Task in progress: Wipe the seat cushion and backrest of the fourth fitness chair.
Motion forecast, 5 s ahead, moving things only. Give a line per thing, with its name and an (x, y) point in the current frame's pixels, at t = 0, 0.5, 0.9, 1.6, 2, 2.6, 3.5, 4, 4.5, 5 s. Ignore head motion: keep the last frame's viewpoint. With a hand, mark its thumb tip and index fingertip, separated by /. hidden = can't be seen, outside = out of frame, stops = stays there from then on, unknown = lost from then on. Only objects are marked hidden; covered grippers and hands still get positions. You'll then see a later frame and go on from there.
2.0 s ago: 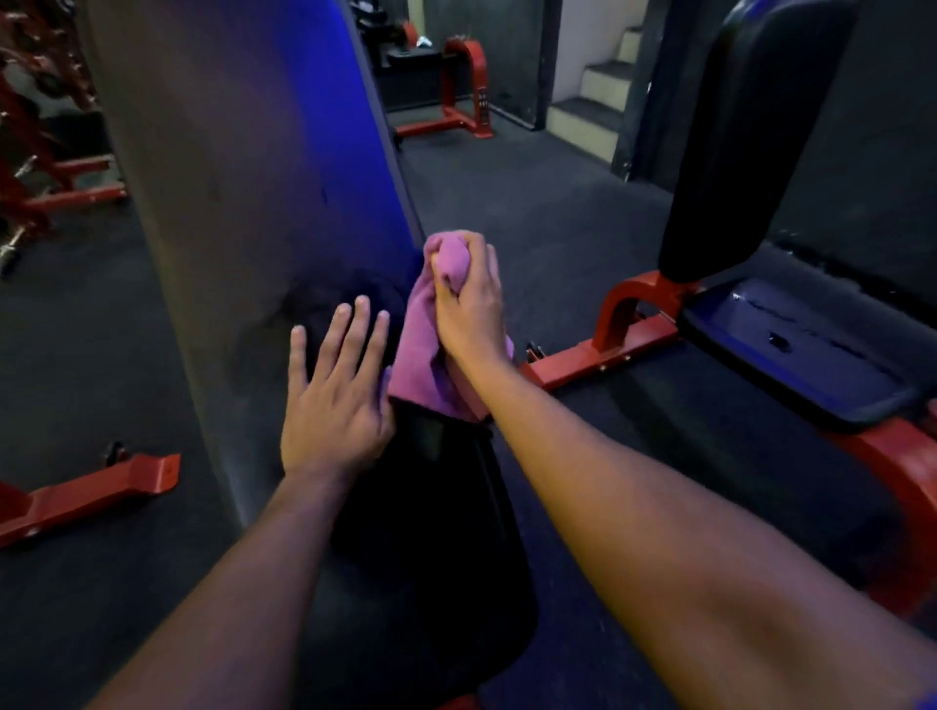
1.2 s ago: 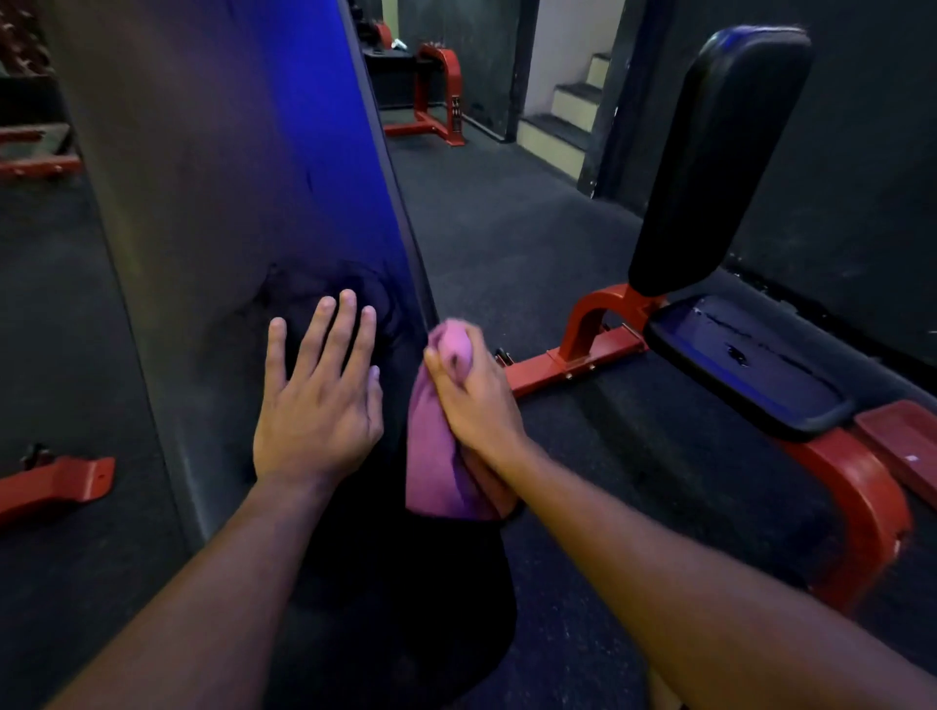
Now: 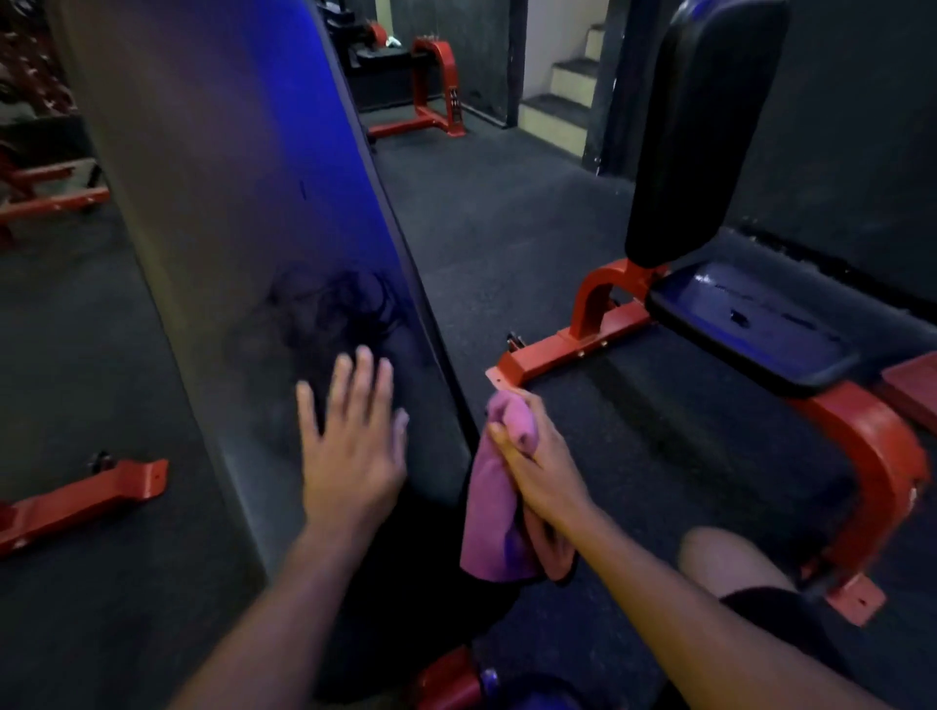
pink and grey cleaning cloth: (498, 498) (486, 527) (488, 535) (506, 606) (524, 613) outside (418, 701) (409, 709) outside (466, 581)
left hand: (396, 425)/(377, 374) (413, 466)/(392, 414) (412, 468)/(391, 415) (409, 496)/(386, 440) (388, 554)/(384, 493) (390, 544)/(382, 489) (380, 523)/(374, 474) (378, 523)/(380, 468) (381, 525)/(378, 456) (373, 532)/(353, 470)
right hand: (493, 432)/(498, 404) (476, 463)/(480, 432) (487, 452)/(481, 459) (531, 525)/(522, 541) (551, 554)/(552, 561) (390, 680)/(415, 673) (460, 651)/(476, 630) (470, 651)/(471, 638) (405, 700)/(401, 695) (478, 568)/(498, 490)

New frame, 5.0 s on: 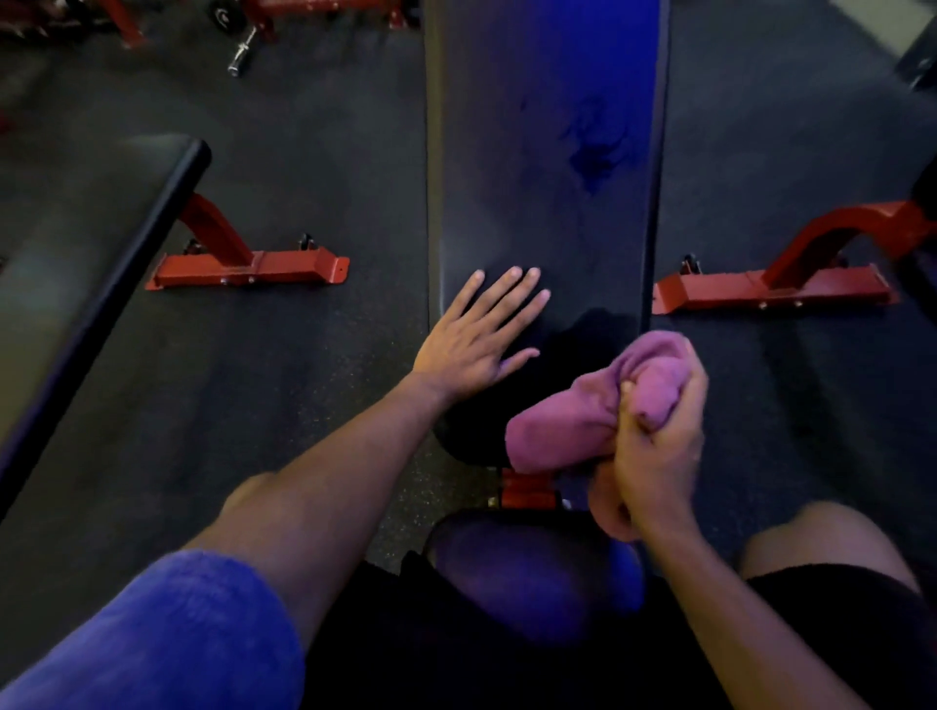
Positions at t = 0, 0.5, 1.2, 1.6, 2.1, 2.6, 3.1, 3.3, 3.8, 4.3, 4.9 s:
pink and grey cleaning cloth: (603, 407) (565, 55) (440, 13) (427, 57) (440, 74) (431, 205) (439, 217) (435, 223) (437, 265) (430, 296) (431, 301)
left hand: (528, 347)/(532, 290) (520, 289)/(506, 231) (510, 301)/(509, 244) (505, 306)/(508, 247) (516, 367)/(496, 315) (518, 385)/(497, 333) (517, 388)/(497, 332) (519, 449)/(506, 388) (515, 498)/(508, 436) (540, 552)/(529, 484) (528, 581)/(545, 524)
right hand: (621, 401)/(665, 350) (544, 6)/(502, 45) (401, 167)/(424, 143) (404, 183)/(412, 156) (403, 198)/(425, 170) (411, 304)/(417, 281) (405, 329)/(414, 307) (408, 333)/(425, 306) (412, 387)/(428, 362) (418, 402)/(417, 380) (423, 415)/(422, 389)

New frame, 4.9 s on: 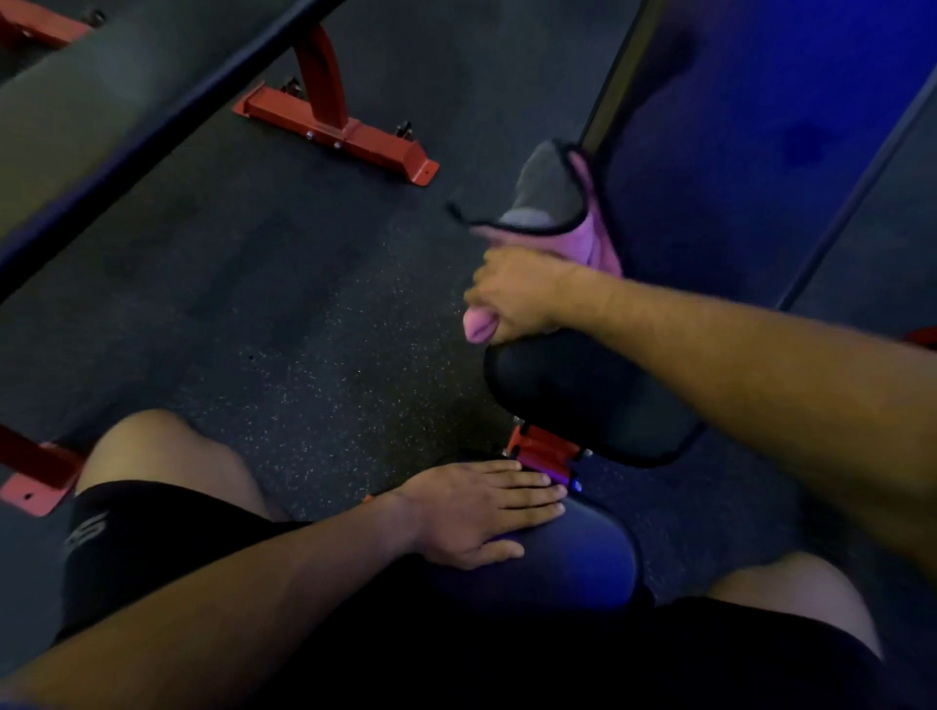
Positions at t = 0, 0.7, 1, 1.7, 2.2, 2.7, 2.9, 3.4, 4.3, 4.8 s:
pink and grey cleaning cloth: (545, 227) (586, 270) (869, 149) (631, 315) (640, 295) (660, 292) (646, 324) (531, 357) (632, 401) (587, 371)
left hand: (524, 542)/(559, 497) (531, 524)/(557, 485) (537, 341)/(558, 325) (618, 158)/(656, 104) (616, 166)/(652, 108) (615, 167)/(648, 108) (616, 172)/(649, 109) (617, 257)/(662, 213) stops
right hand: (484, 341)/(491, 315) (520, 322)/(515, 285) (797, 102)/(782, 98) (549, 341)/(555, 274) (562, 320)/(552, 262) (580, 318)/(569, 260) (585, 379)/(558, 331) (471, 405)/(459, 391) (576, 436)/(550, 416) (534, 415)/(509, 396)

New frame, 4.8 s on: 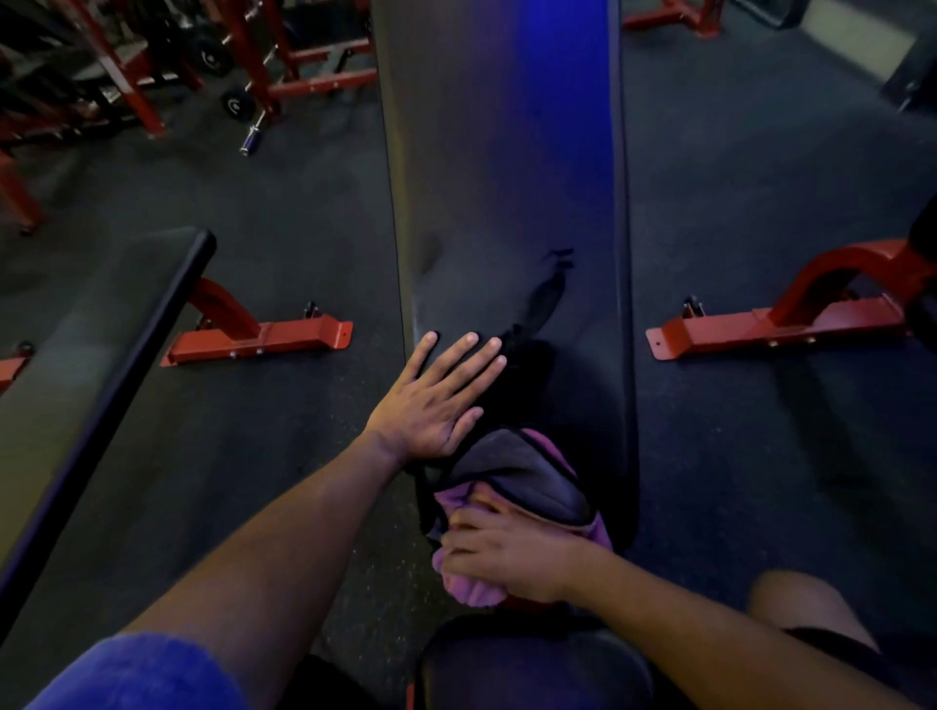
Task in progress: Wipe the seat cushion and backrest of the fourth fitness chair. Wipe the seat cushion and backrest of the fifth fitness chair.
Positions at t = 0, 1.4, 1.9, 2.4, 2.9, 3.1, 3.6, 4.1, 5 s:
pink and grey cleaning cloth: (509, 501) outside outside outside outside outside outside outside outside
left hand: (477, 404)/(494, 352) (935, 276)/(926, 191) outside outside outside outside outside outside outside
right hand: (479, 572)/(452, 563) outside outside outside outside outside outside outside outside

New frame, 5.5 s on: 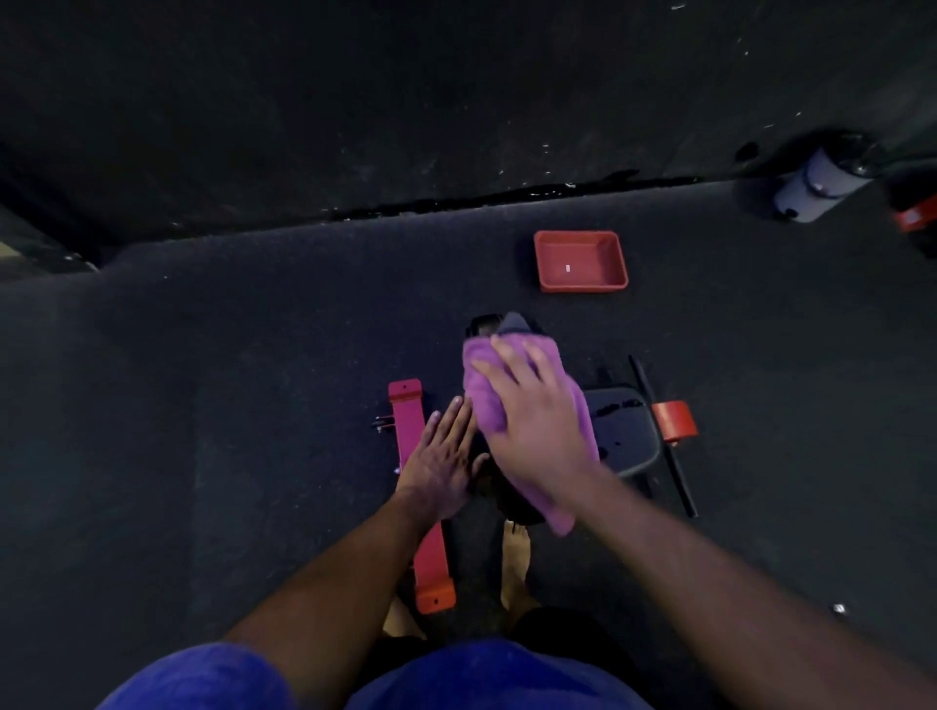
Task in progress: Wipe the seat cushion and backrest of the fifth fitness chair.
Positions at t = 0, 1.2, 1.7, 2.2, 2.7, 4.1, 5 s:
pink and grey cleaning cloth: (527, 410) (542, 472) (551, 511) (474, 510) (492, 523) (507, 530) (508, 532)
left hand: (483, 451)/(475, 409) (473, 407)/(466, 411) (511, 439)/(519, 422) (482, 434)/(528, 476) (491, 427)/(527, 475) (552, 448)/(547, 442) (546, 449)/(552, 440)
right hand: (489, 405)/(481, 357) (498, 512)/(512, 452) (538, 514)/(561, 476) (535, 501)/(563, 497) (543, 512)/(554, 501) (533, 507)/(538, 496) (532, 506)/(527, 498)

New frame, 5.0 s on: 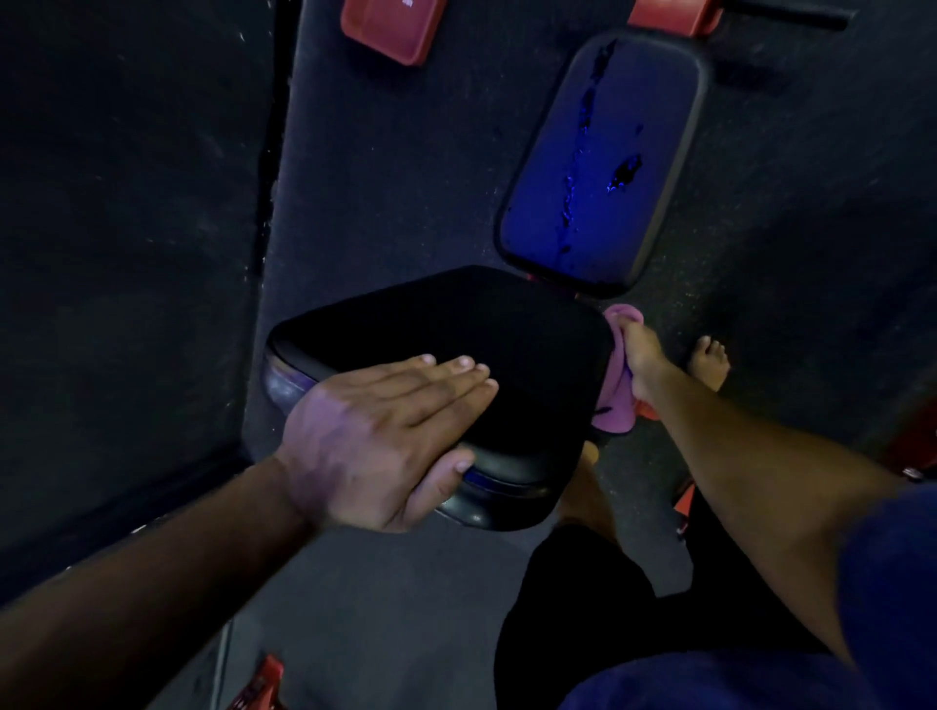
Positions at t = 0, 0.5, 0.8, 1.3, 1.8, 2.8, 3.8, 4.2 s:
pink and grey cleaning cloth: (618, 378) (702, 391) (674, 467) (428, 370) (553, 439) (482, 323) (617, 355) (605, 348)
left hand: (464, 435)/(483, 374) (463, 434)/(473, 378) (370, 406)/(334, 333) (330, 420)/(273, 372) (341, 418)/(276, 375) (329, 415)/(270, 379) (399, 421)/(317, 395) (398, 418)/(321, 392)
right hand: (614, 330)/(602, 325) (667, 317)/(648, 308) (608, 426)/(581, 416) (317, 370)/(284, 337) (449, 405)/(407, 385) (428, 307)/(418, 296) (529, 323)/(529, 321) (525, 321)/(527, 316)

